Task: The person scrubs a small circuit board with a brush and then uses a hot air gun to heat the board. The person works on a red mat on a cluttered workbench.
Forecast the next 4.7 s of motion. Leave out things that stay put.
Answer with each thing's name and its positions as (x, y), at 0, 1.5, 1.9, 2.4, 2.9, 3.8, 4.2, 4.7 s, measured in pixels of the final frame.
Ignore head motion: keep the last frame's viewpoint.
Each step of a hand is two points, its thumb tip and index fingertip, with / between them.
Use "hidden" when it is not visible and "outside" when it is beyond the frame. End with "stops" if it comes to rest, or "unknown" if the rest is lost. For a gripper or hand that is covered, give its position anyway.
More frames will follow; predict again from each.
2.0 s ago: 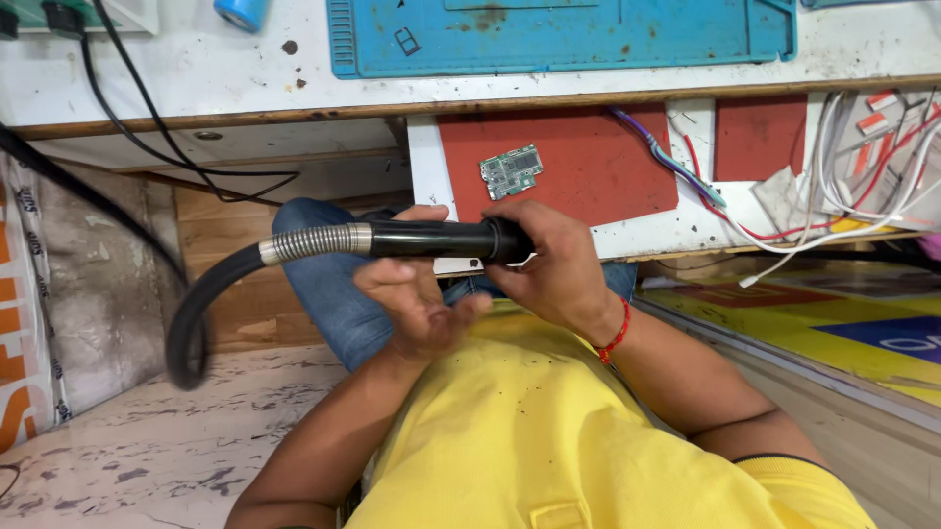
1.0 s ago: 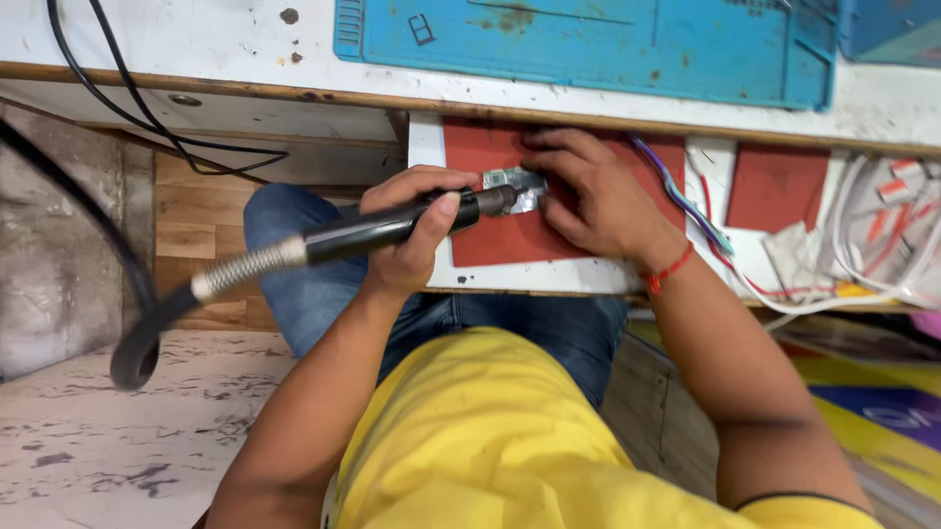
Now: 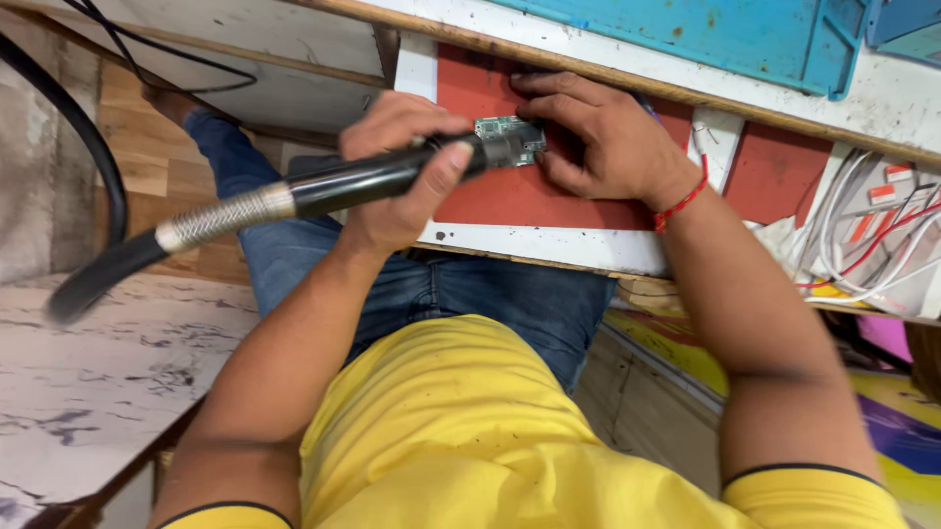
black hot air gun: (360, 181) (366, 191) (342, 180) (325, 180) (375, 188) (316, 173) (349, 186) (356, 187)
small green circuit board: (509, 141) (510, 136) (501, 137) (499, 132) (505, 134) (508, 137) (519, 136) (529, 137)
left hand: (460, 154)/(457, 130) (475, 176)/(469, 145) (457, 164)/(454, 139) (453, 180)/(454, 144) (485, 189)/(474, 142) (435, 146)/(431, 116) (473, 186)/(465, 150) (475, 179)/(469, 137)
right hand: (534, 157)/(505, 105) (530, 159)/(508, 107) (537, 151)/(520, 106) (549, 158)/(526, 114) (543, 156)/(525, 113) (550, 160)/(537, 118) (561, 155)/(545, 111) (565, 157)/(551, 115)

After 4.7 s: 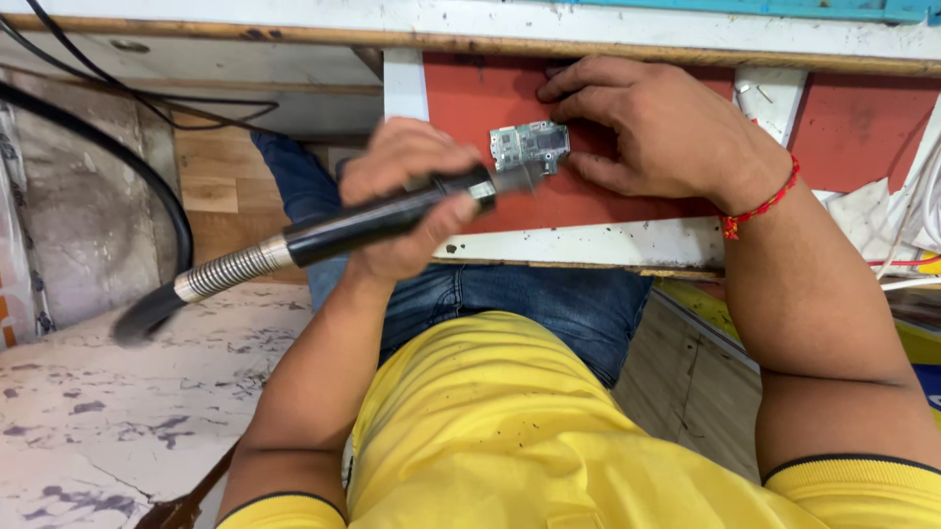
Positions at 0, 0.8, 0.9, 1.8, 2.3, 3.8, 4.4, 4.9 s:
black hot air gun: (360, 225) (357, 226) (347, 226) (380, 208) (381, 209) (389, 192) (378, 207) (373, 194)
small green circuit board: (529, 148) (526, 144) (525, 144) (548, 144) (550, 157) stops
left hand: (475, 201)/(466, 160) (476, 204)/(461, 166) (468, 196)/(459, 159) (489, 172)/(473, 138) (494, 181)/(482, 140) (490, 161)/(478, 131) (484, 177)/(474, 144) (479, 162)/(472, 133)
right hand: (576, 159)/(557, 117) (574, 158)/(553, 113) (573, 159)/(553, 115) (587, 172)/(583, 125) (587, 169)/(586, 115) (572, 161)/(571, 110) (586, 156)/(582, 112) (579, 160)/(568, 111)

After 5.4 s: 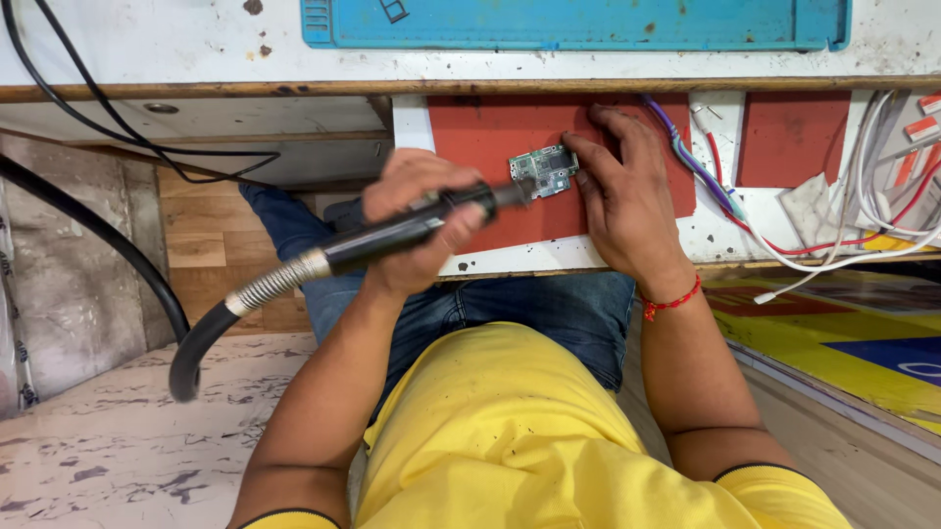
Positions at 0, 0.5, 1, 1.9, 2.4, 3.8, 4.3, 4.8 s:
black hot air gun: (382, 238) (386, 244) (390, 249) (384, 245) (376, 234) (377, 249) (369, 245) (364, 247)
small green circuit board: (543, 172) (538, 169) (530, 177) (522, 177) (525, 181) (527, 171) stops
left hand: (480, 217)/(473, 186) (484, 226)/(477, 195) (490, 225)/(480, 185) (490, 224)/(477, 187) (474, 195)/(459, 167) (486, 234)/(476, 196) (471, 218)/(462, 185) (463, 221)/(454, 192)
right hand: (570, 157)/(553, 112) (567, 161)/(559, 117) (557, 181)/(543, 136) (557, 186)/(551, 143) (558, 186)/(552, 145) (566, 175)/(560, 139) (562, 178)/(561, 132) (556, 184)/(550, 129)

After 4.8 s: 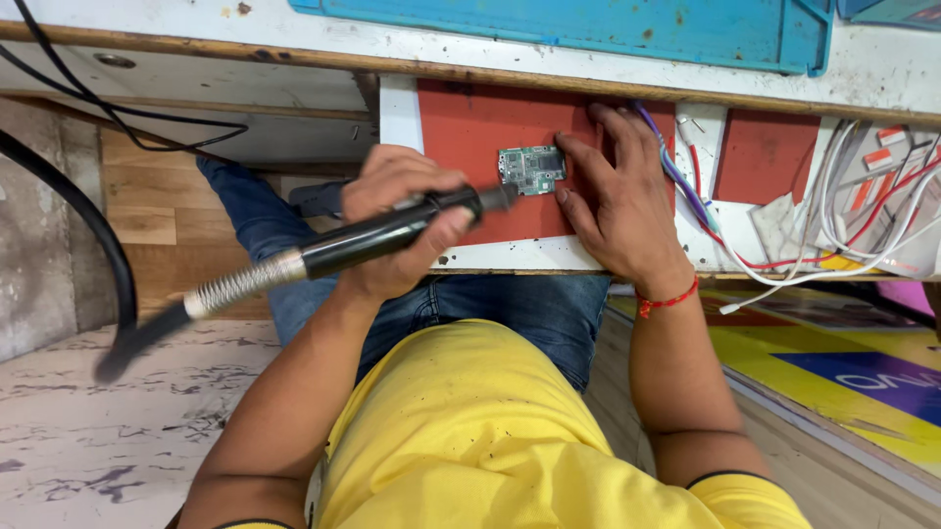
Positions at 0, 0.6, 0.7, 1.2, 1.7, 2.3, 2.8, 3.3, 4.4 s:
black hot air gun: (365, 241) (348, 241) (364, 259) (360, 252) (355, 244) (367, 263) (342, 265) (341, 262) (327, 249)
small green circuit board: (531, 169) (541, 166) (540, 170) (541, 164) (539, 163) (527, 164) (500, 178) (495, 167) (485, 159)
left hand: (470, 221)/(461, 190) (449, 198)/(435, 167) (474, 243)/(468, 204) (470, 228)/(462, 193) (465, 204)/(447, 166) (477, 232)/(460, 186) (437, 210)/(418, 178) (452, 224)/(432, 185) (438, 198)/(413, 171)
right hand: (559, 189)/(559, 133) (573, 173)/(565, 132) (574, 177)/(566, 134) (577, 173)/(581, 130) (573, 172)/(577, 128) (566, 174)/(561, 131) (540, 178)/(507, 138) (536, 174)/(502, 128) (528, 172)/(508, 128)

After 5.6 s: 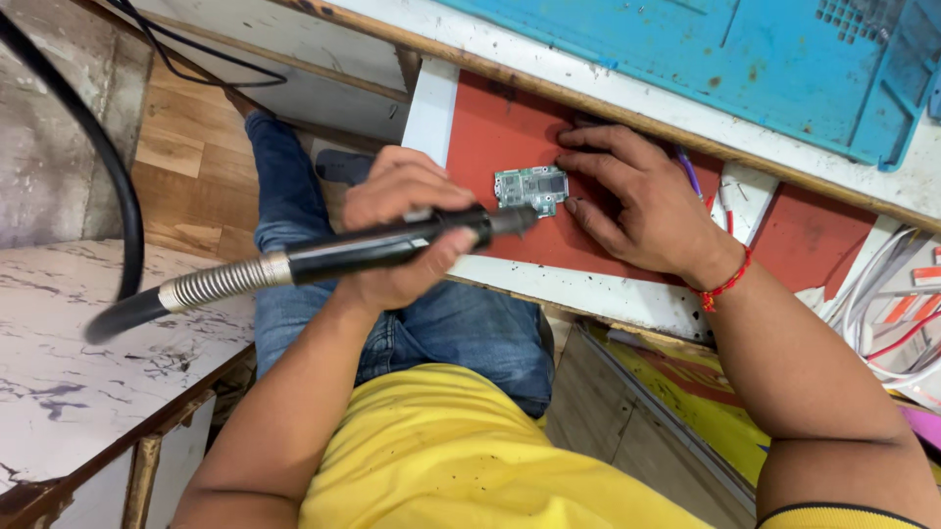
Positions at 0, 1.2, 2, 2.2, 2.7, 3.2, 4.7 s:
left hand: (474, 241)/(462, 204) (475, 246)/(463, 201) (463, 209)/(445, 172) (455, 203)/(440, 177) (491, 237)/(475, 200) (490, 246)/(473, 212) (480, 234)/(466, 202)
right hand: (574, 204)/(560, 157) (569, 208)/(558, 158) (567, 206)/(563, 159) (572, 207)/(566, 157) (571, 223)/(563, 170) (579, 222)/(570, 173) (572, 210)/(560, 163)

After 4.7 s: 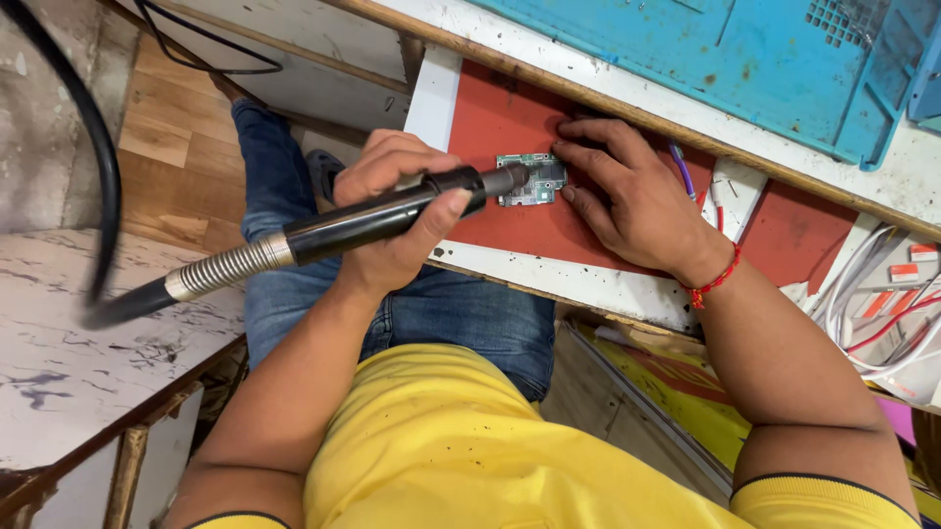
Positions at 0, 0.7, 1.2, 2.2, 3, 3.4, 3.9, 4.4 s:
black hot air gun: (350, 226) (362, 243) (378, 247) (350, 234) (355, 249) (347, 243) (371, 245) (380, 249)
left hand: (475, 215)/(461, 183) (482, 222)/(465, 189) (489, 232)/(474, 193) (472, 216)/(456, 183) (464, 217)/(452, 185) (470, 219)/(454, 182) (487, 229)/(469, 188) (492, 227)/(476, 182)
right hand: (567, 194)/(556, 145) (572, 197)/(557, 149) (572, 197)/(557, 146) (561, 211)/(557, 148) (561, 210)/(558, 147) (562, 220)/(551, 161) (566, 199)/(556, 148) (567, 201)/(557, 150)

